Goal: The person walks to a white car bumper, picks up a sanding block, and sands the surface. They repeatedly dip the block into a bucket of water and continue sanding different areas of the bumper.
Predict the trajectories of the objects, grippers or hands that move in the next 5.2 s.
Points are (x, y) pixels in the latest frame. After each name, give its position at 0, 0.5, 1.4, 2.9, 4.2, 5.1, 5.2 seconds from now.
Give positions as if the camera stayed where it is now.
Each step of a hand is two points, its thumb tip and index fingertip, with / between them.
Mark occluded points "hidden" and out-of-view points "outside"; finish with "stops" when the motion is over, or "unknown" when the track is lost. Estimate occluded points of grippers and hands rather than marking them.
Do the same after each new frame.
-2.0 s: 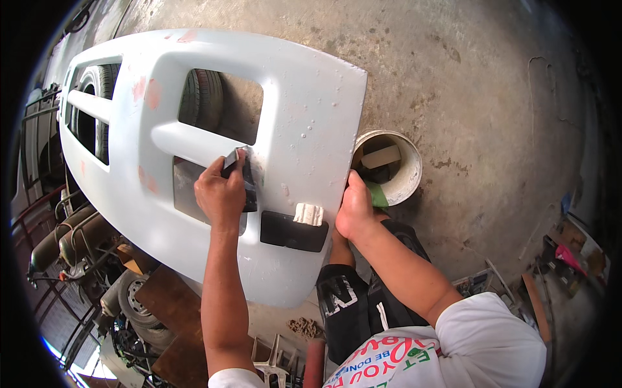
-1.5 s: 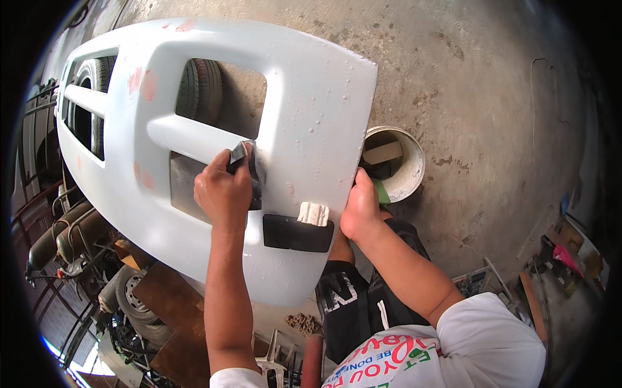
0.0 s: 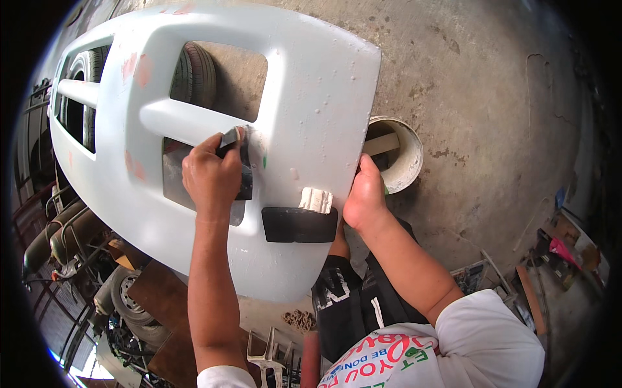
black sandpaper piece: (238, 158) (256, 171) (372, 115) (290, 107) (292, 116) (309, 46) (300, 57)
left hand: (240, 131)/(227, 144) (256, 143)/(244, 163) (333, 182)/(311, 134) (270, 181)/(267, 174) (281, 185)/(265, 175) (210, 111)/(223, 136) (257, 124)/(255, 147)
right hand: (353, 151)/(323, 143) (353, 154)/(328, 147) (343, 110)/(331, 99) (281, 134)/(304, 137) (282, 133)/(306, 139) (290, 28)/(288, 28) (284, 39)/(283, 37)

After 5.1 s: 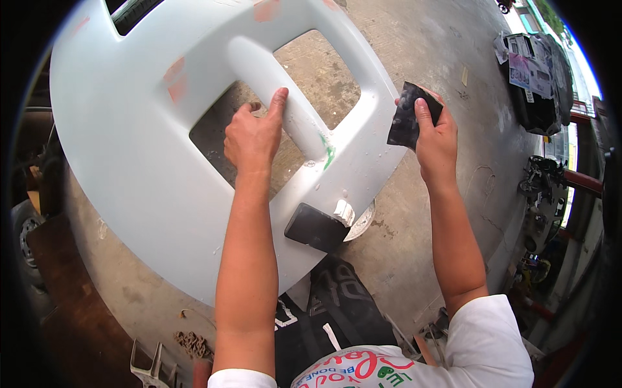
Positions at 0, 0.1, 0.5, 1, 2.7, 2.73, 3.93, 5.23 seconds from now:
black sandpaper piece: (412, 116) (402, 117) (223, 10) (313, 205) hidden hidden hidden hidden
dark rectangular sanding block: (317, 229) (317, 229) (317, 229) (283, 219) (336, 234) (339, 227) (357, 30) (246, 20)
left hand: (294, 96)/(266, 123) (326, 135)/(291, 150) (290, 198)/(279, 178) (308, 265)/(244, 218) (342, 239)/(333, 228) (343, 231)/(334, 221) (192, 23)/(242, 0) (364, 76)/(346, 104)
right hand: (414, 100)/(405, 95) (405, 103)/(398, 98) (220, 31)/(221, 13) (269, 206)/(272, 212) (351, 239)/(343, 232) (353, 233)/(344, 227) (390, 89)/outside (267, 23)/(240, 10)

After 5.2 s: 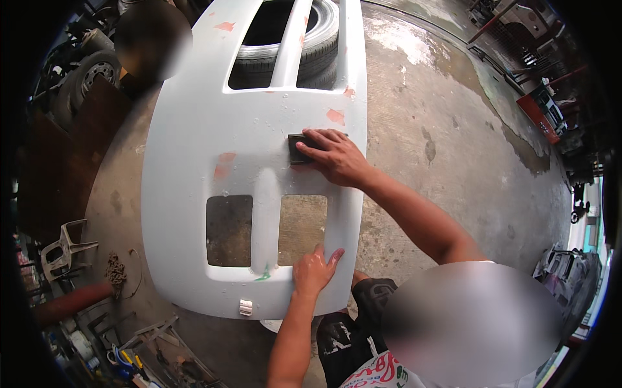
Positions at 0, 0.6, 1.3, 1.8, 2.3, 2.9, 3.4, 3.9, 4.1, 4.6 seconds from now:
dark rectangular sanding block: (305, 149) (316, 144) (329, 153) (318, 147) (266, 111) (327, 148) (294, 103) (332, 142) (300, 118) (335, 138)
left hand: (343, 250)/(321, 255) (348, 250)/(325, 252) (349, 237)/(326, 248) (355, 228)/(333, 246) (355, 221)/(335, 238) (353, 225)/(334, 245) stops
right hand: (309, 167)/(298, 145) (324, 160)/(311, 141) (345, 164)/(324, 155) (335, 152)/(314, 147) (277, 120)/(260, 111) (345, 155)/(323, 151) (306, 112)/(291, 99) (345, 148)/(327, 143) (313, 128)/(295, 119) (350, 145)/(330, 141)

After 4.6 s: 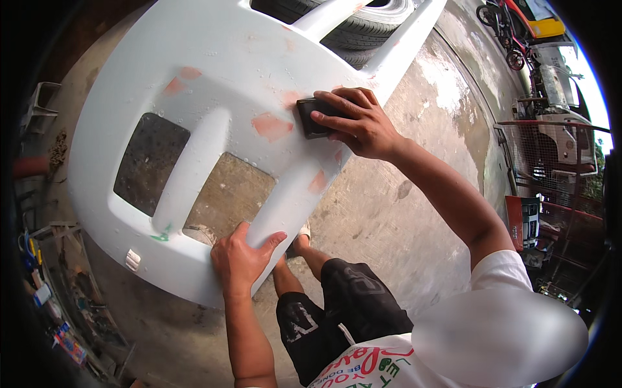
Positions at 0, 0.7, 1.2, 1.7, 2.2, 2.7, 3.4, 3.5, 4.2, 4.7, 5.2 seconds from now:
dark rectangular sanding block: (316, 117) (314, 120) (253, 62) (278, 112) (293, 121) (268, 35) (309, 68) (290, 23) (311, 80) (271, 79) (250, 65)
left hand: (282, 234)/(249, 237) (283, 233)/(250, 238) (286, 231)/(252, 235) (279, 238)/(248, 240) (284, 238)/(250, 237) (288, 233)/(254, 231) (280, 240)/(245, 243) (290, 236)/(255, 234) (274, 221)/(248, 239) (278, 198)/(256, 218) (277, 185)/(264, 215)
right hand: (328, 136)/(308, 118) (322, 140)/(303, 120) (263, 77)/(246, 60) (292, 133)/(271, 116) (306, 142)/(284, 122) (275, 48)/(263, 31) (300, 77)/(302, 55) (286, 34)/(290, 16) (329, 101)/(310, 80) (299, 84)/(272, 81) (269, 80)/(246, 68)

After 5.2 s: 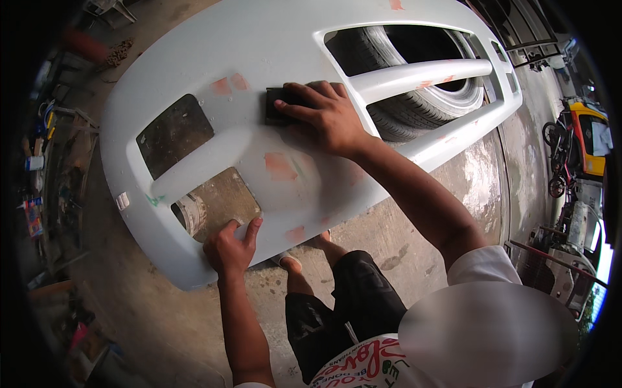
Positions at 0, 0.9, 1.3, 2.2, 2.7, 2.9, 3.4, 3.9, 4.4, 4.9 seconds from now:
dark rectangular sanding block: (286, 106) (359, 166) (368, 155) (328, 172) (386, 147) (306, 210) (413, 159) (373, 168) (404, 159) (391, 163)
left hand: (260, 218)/(238, 234) (248, 217)/(230, 232) (254, 214)/(234, 228) (240, 210)/(227, 227) (247, 213)/(233, 223) (238, 211)/(227, 225) (247, 211)/(232, 225) (242, 213)/(230, 227) (245, 212)/(234, 225) (245, 214)/(236, 224)
right hand: (295, 128)/(280, 107) (350, 190)/(352, 168) (352, 183)/(356, 159) (323, 192)/(323, 172) (378, 162)/(384, 141) (303, 227)/(302, 210) (385, 175)/(400, 158) (358, 185)/(369, 166) (388, 159)/(403, 151) (385, 178)/(391, 157)

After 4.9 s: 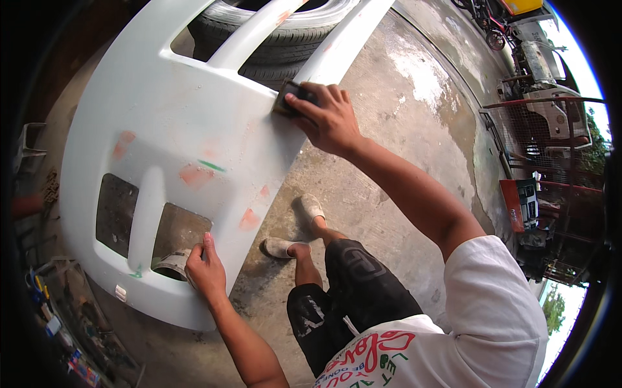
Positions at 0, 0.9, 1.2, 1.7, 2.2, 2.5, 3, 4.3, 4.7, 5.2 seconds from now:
dark rectangular sanding block: (293, 100) (291, 126) (291, 132) (284, 126) (319, 81) (215, 250) (277, 257) (164, 316) (234, 275) (266, 174)
left hand: (206, 231)/(209, 244) (197, 232)/(199, 246) (213, 240)/(207, 252) (227, 252)/(209, 251) (229, 257)/(203, 245) (164, 263)/(191, 238) (232, 335)/(229, 322) (162, 333)/(165, 319) (239, 288)/(238, 266) (255, 190)/(274, 166)
right hand: (298, 117)/(287, 95) (289, 151)/(284, 128) (291, 157)/(283, 133) (275, 149)/(277, 126) (311, 100)/(312, 80) (230, 261)/(211, 249) (285, 245)/(267, 245) (146, 351)/(161, 358) (231, 231)/(221, 210) (238, 256)/(211, 249)

